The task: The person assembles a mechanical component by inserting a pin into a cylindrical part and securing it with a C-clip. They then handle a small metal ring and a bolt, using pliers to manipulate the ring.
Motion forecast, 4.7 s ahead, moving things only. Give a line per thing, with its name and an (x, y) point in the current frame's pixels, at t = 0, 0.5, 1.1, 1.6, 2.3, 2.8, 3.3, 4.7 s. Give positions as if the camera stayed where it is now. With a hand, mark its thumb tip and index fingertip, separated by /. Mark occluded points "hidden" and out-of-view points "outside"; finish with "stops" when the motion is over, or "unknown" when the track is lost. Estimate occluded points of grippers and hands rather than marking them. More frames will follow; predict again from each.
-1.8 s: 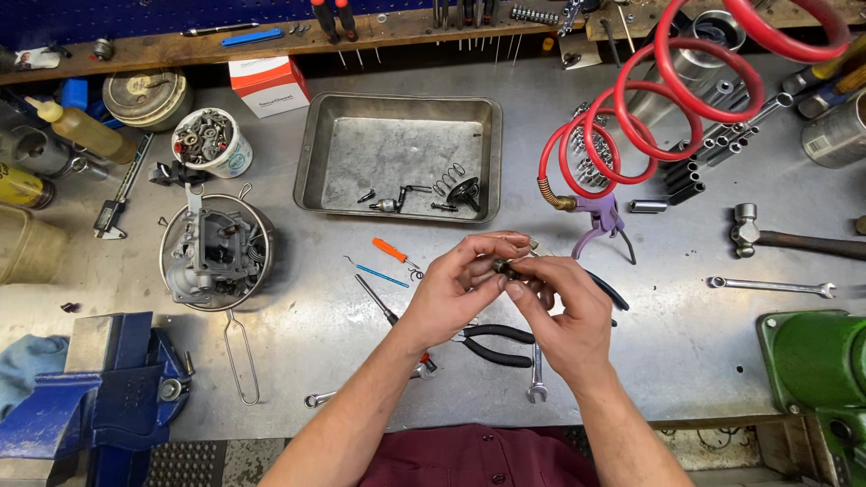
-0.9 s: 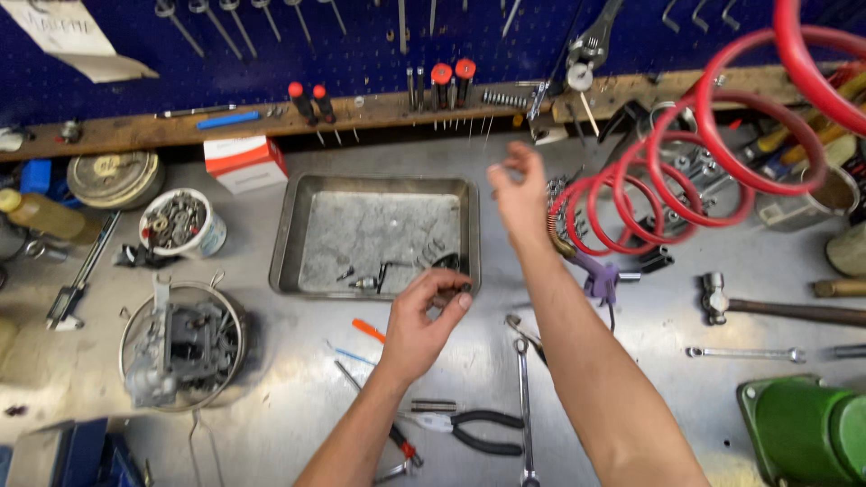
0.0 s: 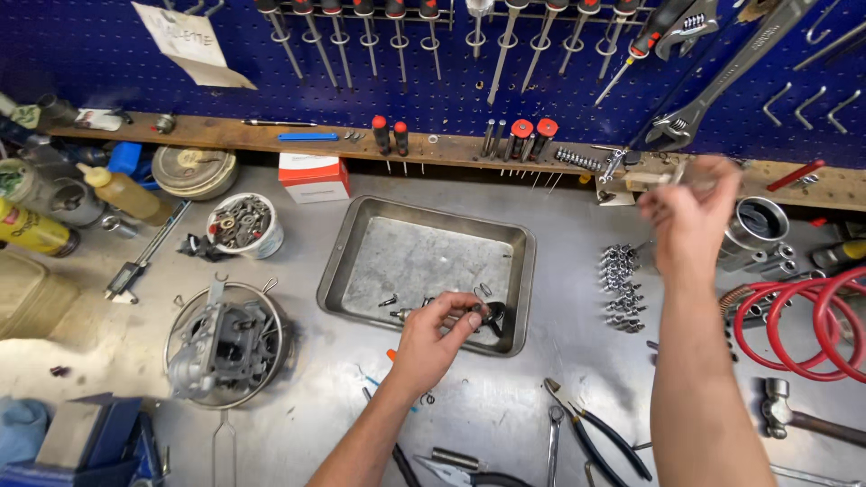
small dark cylindrical part: (478, 310) (462, 400) (455, 453) hidden hidden hidden hidden hidden
steel press tool with round disc and side rod: (666, 177) (531, 382) (528, 446) (561, 455) outside (465, 457) (482, 462) outside
thin steel pin: hidden (572, 369) (561, 438) (596, 448) outside (492, 462) (510, 470) hidden
left hand: (475, 318)/(482, 308) (470, 404)/(477, 387) (474, 457)/(484, 452) (440, 469)/outside outside (445, 442)/(465, 443) (472, 454)/(488, 446) outside/(498, 464)
right hand: (665, 197)/(703, 171) (544, 399)/(551, 346) (540, 468)/(554, 383) (574, 485)/(589, 390) outside/(512, 448) outside outside/(547, 443) (524, 481)/(531, 458)

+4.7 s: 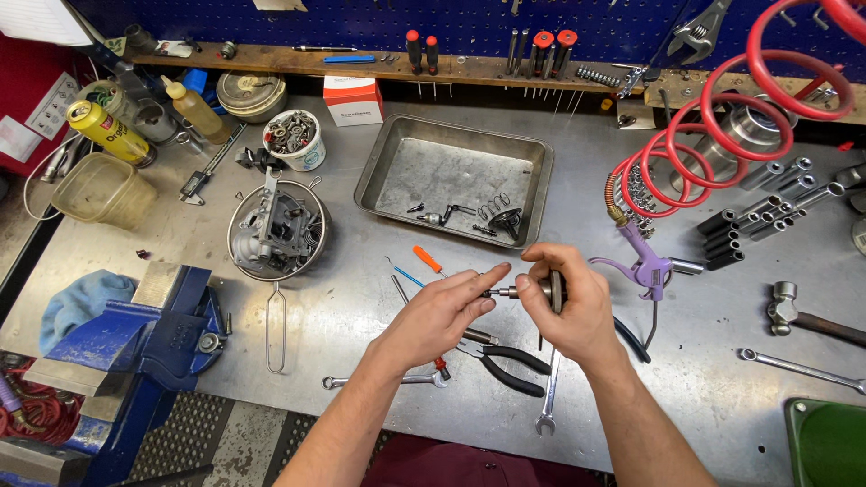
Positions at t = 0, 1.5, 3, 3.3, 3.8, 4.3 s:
steel press tool with round disc and side rod: (544, 291) (551, 315) (545, 285) stops
left hand: (489, 300)/(503, 266) (491, 313)/(511, 294) (491, 306)/(504, 265) (489, 311)/(509, 263) (498, 316)/(512, 292) (521, 299)/(523, 294)
right hand: (523, 273)/(529, 254) (520, 303)/(543, 287) (581, 268)/(588, 265) (572, 270)/(581, 271) (563, 267)/(567, 268) (568, 264)/(556, 248)

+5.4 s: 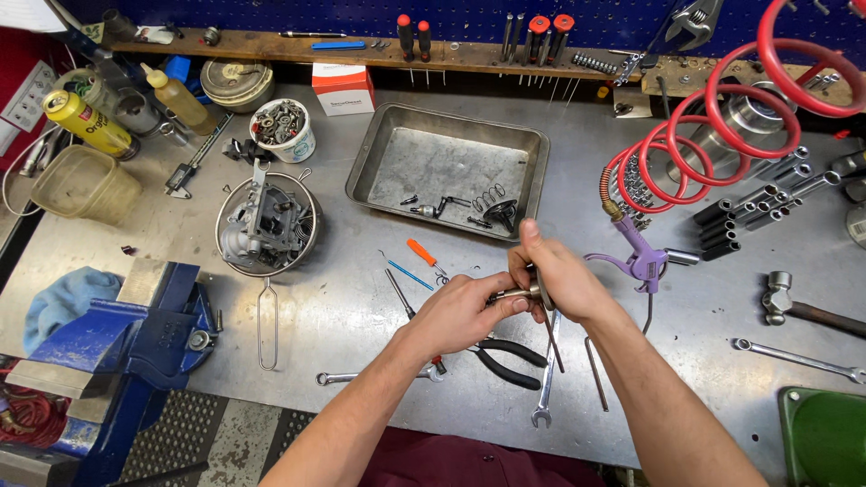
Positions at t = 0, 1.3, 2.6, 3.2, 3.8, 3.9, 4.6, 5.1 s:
steel press tool with round disc and side rod: (532, 291) (522, 267) (515, 277) (503, 278) (494, 275) (494, 275) (500, 275) (505, 280)
left hand: (525, 301)/(514, 304) (501, 277)/(501, 265) (494, 288)/(495, 276) (487, 283)/(488, 271) (482, 282)/(482, 278) (482, 282)/(482, 278) (486, 282)/(487, 278) (493, 284)/(495, 278)
right hand: (528, 218)/(520, 288) (539, 234)/(533, 308) (525, 310)/(517, 319) (505, 261)/(498, 280) (505, 248)/(502, 286) (508, 253)/(496, 252) (495, 298)/(497, 252) (508, 260)/(509, 300)

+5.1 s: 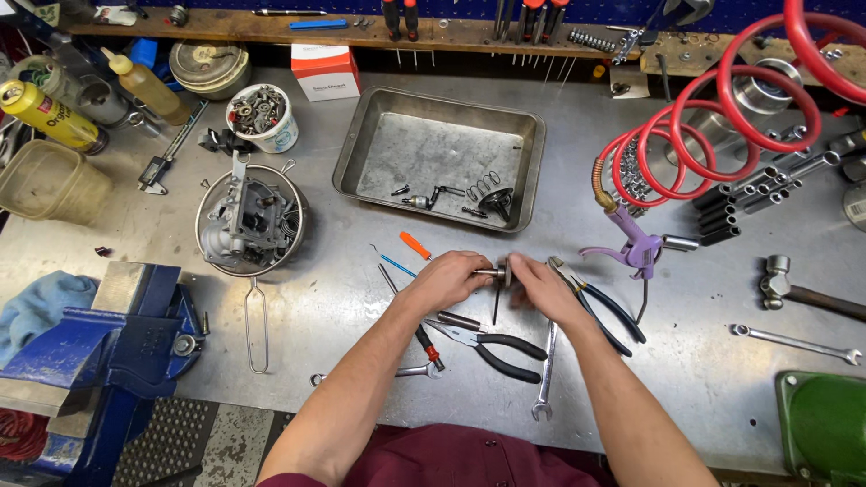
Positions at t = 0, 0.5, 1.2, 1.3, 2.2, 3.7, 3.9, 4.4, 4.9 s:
left hand: (491, 278)/(493, 271) (488, 281)/(490, 275) (486, 286)/(485, 281) (485, 286)/(484, 281) (493, 298)/(481, 276) (496, 304)/(478, 283) (493, 302)/(481, 279) stops
right hand: (507, 253)/(508, 293) (493, 288)/(493, 259) (507, 262)/(497, 264) (498, 287)/(498, 260) (494, 294)/(497, 257) (493, 258)/(498, 291) (492, 295)/(494, 263) stops

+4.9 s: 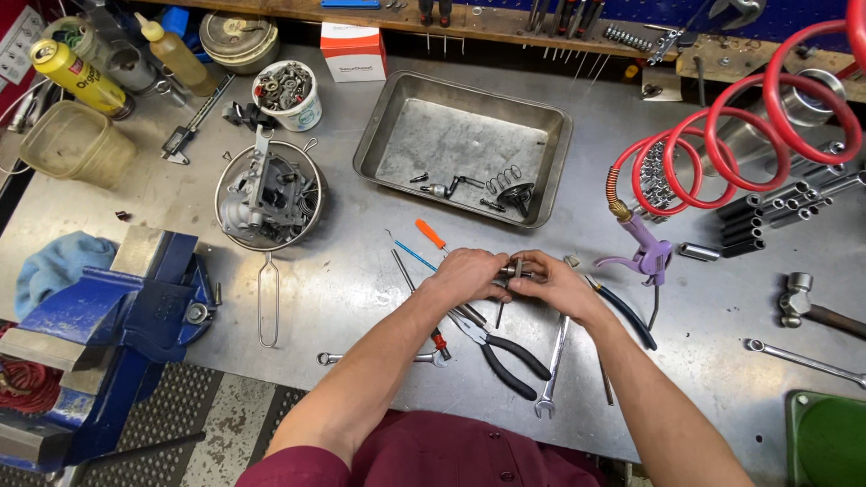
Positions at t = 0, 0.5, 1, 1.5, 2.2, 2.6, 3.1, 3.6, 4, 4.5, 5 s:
right hand: (508, 289)/(510, 260) (511, 283)/(513, 259) (512, 274)/(515, 257) (513, 259)/(511, 276) (512, 284)/(514, 257) (513, 281)/(516, 258) (509, 266)/(511, 268) (524, 251)/(516, 281) (546, 256)/(541, 248) (536, 279)/(522, 263) (529, 255)/(510, 250)

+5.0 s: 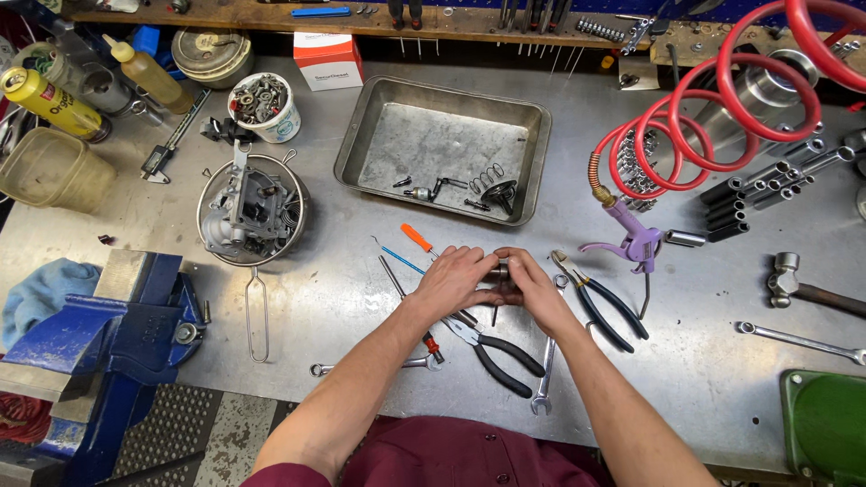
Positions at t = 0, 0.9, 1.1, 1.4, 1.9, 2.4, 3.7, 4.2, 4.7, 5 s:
steel press tool with round disc and side rod: (501, 271) (501, 258) (495, 256) (495, 258) (505, 262) (520, 265) (514, 265) (499, 250) (492, 251) (518, 261)
thin steel pin: hidden hidden hidden hidden (519, 268) hidden hidden (558, 268) hidden hidden
left hand: (501, 304)/(492, 269) (487, 248)/(493, 246) (480, 239)/(490, 248) (479, 242)/(490, 256) (490, 243)/(503, 254) (511, 248)/(519, 252) (503, 248)/(517, 253) (492, 234)/(510, 239) (482, 235)/(494, 238) (505, 247)/(511, 248)
right hand: (514, 253)/(496, 248) (526, 251)/(509, 233) (510, 261)/(509, 240) (525, 270)/(510, 308) (598, 235)/(543, 227) (583, 231)/(535, 226) (531, 270)/(526, 280) (553, 275)/(554, 278) (543, 272)/(529, 274) (543, 252)/(514, 249)

